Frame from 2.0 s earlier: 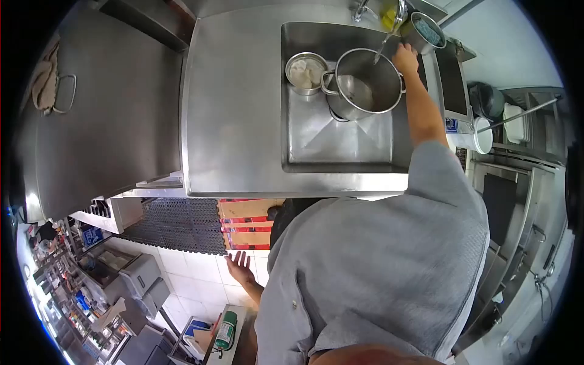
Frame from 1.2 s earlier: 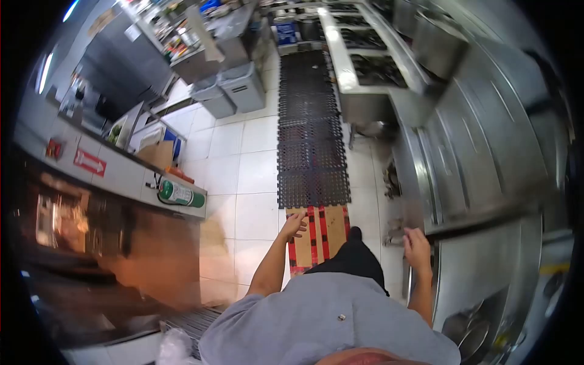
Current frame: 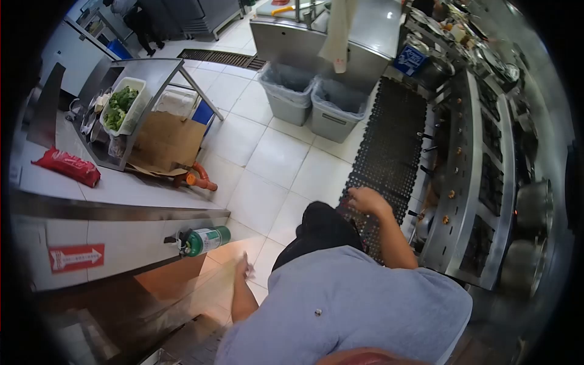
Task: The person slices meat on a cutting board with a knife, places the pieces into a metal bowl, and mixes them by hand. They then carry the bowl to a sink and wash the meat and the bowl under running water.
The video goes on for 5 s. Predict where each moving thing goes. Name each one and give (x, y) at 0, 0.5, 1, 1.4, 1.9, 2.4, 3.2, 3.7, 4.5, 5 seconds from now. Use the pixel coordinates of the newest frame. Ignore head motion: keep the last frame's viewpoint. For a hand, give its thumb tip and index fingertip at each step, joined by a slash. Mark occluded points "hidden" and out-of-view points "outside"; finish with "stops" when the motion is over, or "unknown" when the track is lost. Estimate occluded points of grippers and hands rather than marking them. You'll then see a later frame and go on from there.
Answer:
knife with orange handle: (294, 8) (294, 8) (294, 8) (294, 8) (288, 6) outside outside outside outside outside
left hand: (244, 251)/(250, 261) (214, 133)/(215, 137) (192, 47)/(193, 49) outside outside outside stops
right hand: (351, 203)/(351, 194) (289, 89)/(290, 84) (268, 16)/(273, 15) (281, 9)/(290, 7) (283, 6)/(293, 8) outside/(263, 1) outside outside outside outside

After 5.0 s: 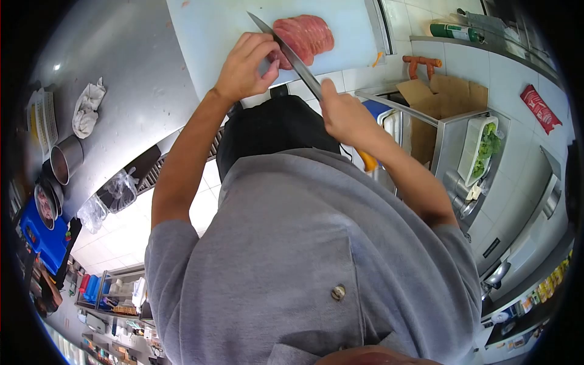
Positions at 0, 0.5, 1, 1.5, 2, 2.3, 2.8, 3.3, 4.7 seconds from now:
knife with orange handle: (314, 86) (305, 82) (304, 71) (320, 91) (300, 72) (293, 64) (304, 77) (300, 75) (306, 75)
right hand: (326, 107)/(327, 93) (318, 106)/(318, 90) (312, 89)/(315, 76) (339, 119)/(338, 104) (315, 96)/(315, 82) (306, 85)/(308, 70) (321, 106)/(319, 90) (315, 99)/(312, 81) (317, 97)/(322, 84)

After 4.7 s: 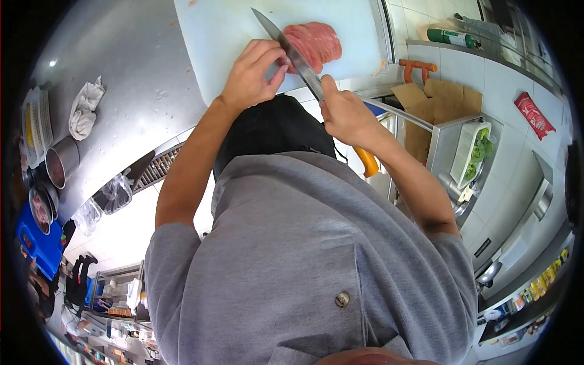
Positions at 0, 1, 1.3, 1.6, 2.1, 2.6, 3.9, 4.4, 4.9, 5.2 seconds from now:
knife with orange handle: (314, 84) (304, 85) (301, 78) (324, 87) (324, 96) (311, 79) (307, 79) (304, 82) (366, 86) (363, 85)
sliced raw red meat: (311, 47) (308, 46) (310, 46) (311, 47) (311, 48) (311, 46) (310, 46) (315, 47) (320, 45) (325, 44)
left hand: (283, 66)/(285, 54) (282, 65)/(283, 53) (281, 65)/(282, 54) (282, 64)/(283, 53) (280, 64)/(281, 54) (282, 65)/(282, 54) (281, 67)/(280, 57) (283, 69)/(285, 58) (320, 66)/(332, 28) (328, 62)/(343, 27)
right hand: (324, 107)/(330, 94) (319, 111)/(320, 98) (312, 98)/(314, 86) (341, 117)/(341, 103) (338, 120)/(342, 111) (324, 101)/(327, 89) (324, 100)/(322, 86) (318, 105)/(318, 90) (366, 100)/(371, 98) (364, 100)/(368, 95)

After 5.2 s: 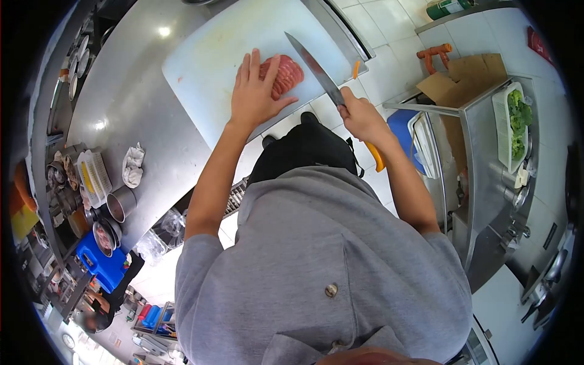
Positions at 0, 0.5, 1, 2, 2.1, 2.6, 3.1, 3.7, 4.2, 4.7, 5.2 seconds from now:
knife with orange handle: (335, 95) (329, 98) (328, 103) (318, 94) (323, 101) (311, 88) (314, 95) (313, 96) (305, 94) (298, 87) (298, 90)
left hand: (291, 89)/(280, 54) (295, 89)/(291, 61) (291, 92)/(277, 56) (283, 79)/(285, 73) (283, 79)/(285, 73) (283, 80)/(284, 74) (282, 79)/(283, 73) (276, 79)/(278, 72) (276, 78)/(277, 72) (275, 78)/(276, 72) (272, 81)/(273, 74)
right hand: (341, 108)/(345, 101) (337, 111)/(339, 102) (339, 125)/(337, 110) (332, 118)/(331, 103) (339, 125)/(337, 110) (323, 109)/(321, 94) (328, 112)/(326, 100) (328, 112)/(325, 99) (319, 114)/(318, 102) (310, 104)/(308, 92) (313, 109)/(309, 96)

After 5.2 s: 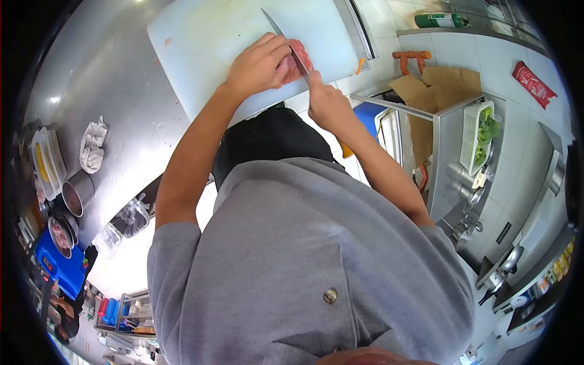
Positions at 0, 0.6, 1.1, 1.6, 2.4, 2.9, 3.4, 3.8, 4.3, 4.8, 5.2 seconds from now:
knife with orange handle: (306, 75) (301, 66) (301, 65) (299, 66) (301, 77) (310, 82) (308, 84) (292, 70) (290, 68) (287, 66) (304, 89)
left hand: (283, 61)/(286, 54) (282, 61)/(285, 54) (281, 60)/(283, 53) (279, 60)/(281, 52) (277, 56)/(278, 51) (274, 61)/(275, 56) (274, 60)/(275, 55) stops
right hand: (318, 98)/(316, 84) (313, 85)/(313, 72) (312, 88)/(312, 71) (309, 82)/(310, 69) (314, 102)/(313, 88) (326, 103)/(323, 87) (319, 111)/(320, 89) (301, 96)/(304, 77) (300, 88)/(300, 75) (297, 87)/(297, 73) (318, 119)/(318, 99)

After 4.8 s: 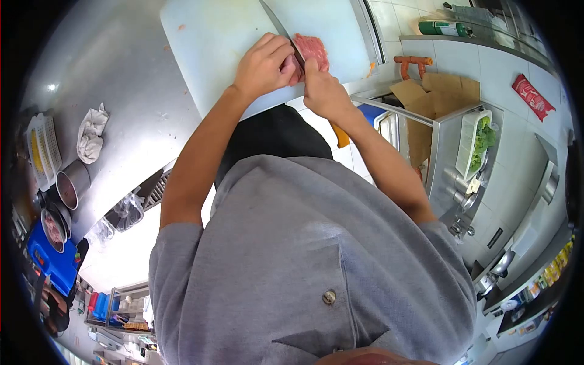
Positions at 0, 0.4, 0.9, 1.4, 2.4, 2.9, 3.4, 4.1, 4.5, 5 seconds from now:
knife with orange handle: (302, 64) (319, 89) (313, 76) (301, 67) (308, 84) (313, 92) (313, 93) (301, 83) (295, 72) (298, 83)
left hand: (287, 58)/(288, 55) (287, 58)/(289, 53) (283, 58)/(286, 52) (283, 58)/(283, 54) (277, 61)/(282, 55) (277, 61)/(281, 55) (276, 61)/(280, 56) (277, 61)/(280, 54) (266, 67)/(271, 60) (268, 68)/(274, 59)
right hand: (311, 86)/(312, 72) (331, 119)/(332, 99) (324, 108)/(325, 85) (312, 98)/(314, 79) (320, 114)/(320, 95) (328, 124)/(326, 102) (327, 120)/(325, 100) (309, 110)/(310, 92) (302, 98)/(304, 82) (306, 114)/(307, 95)

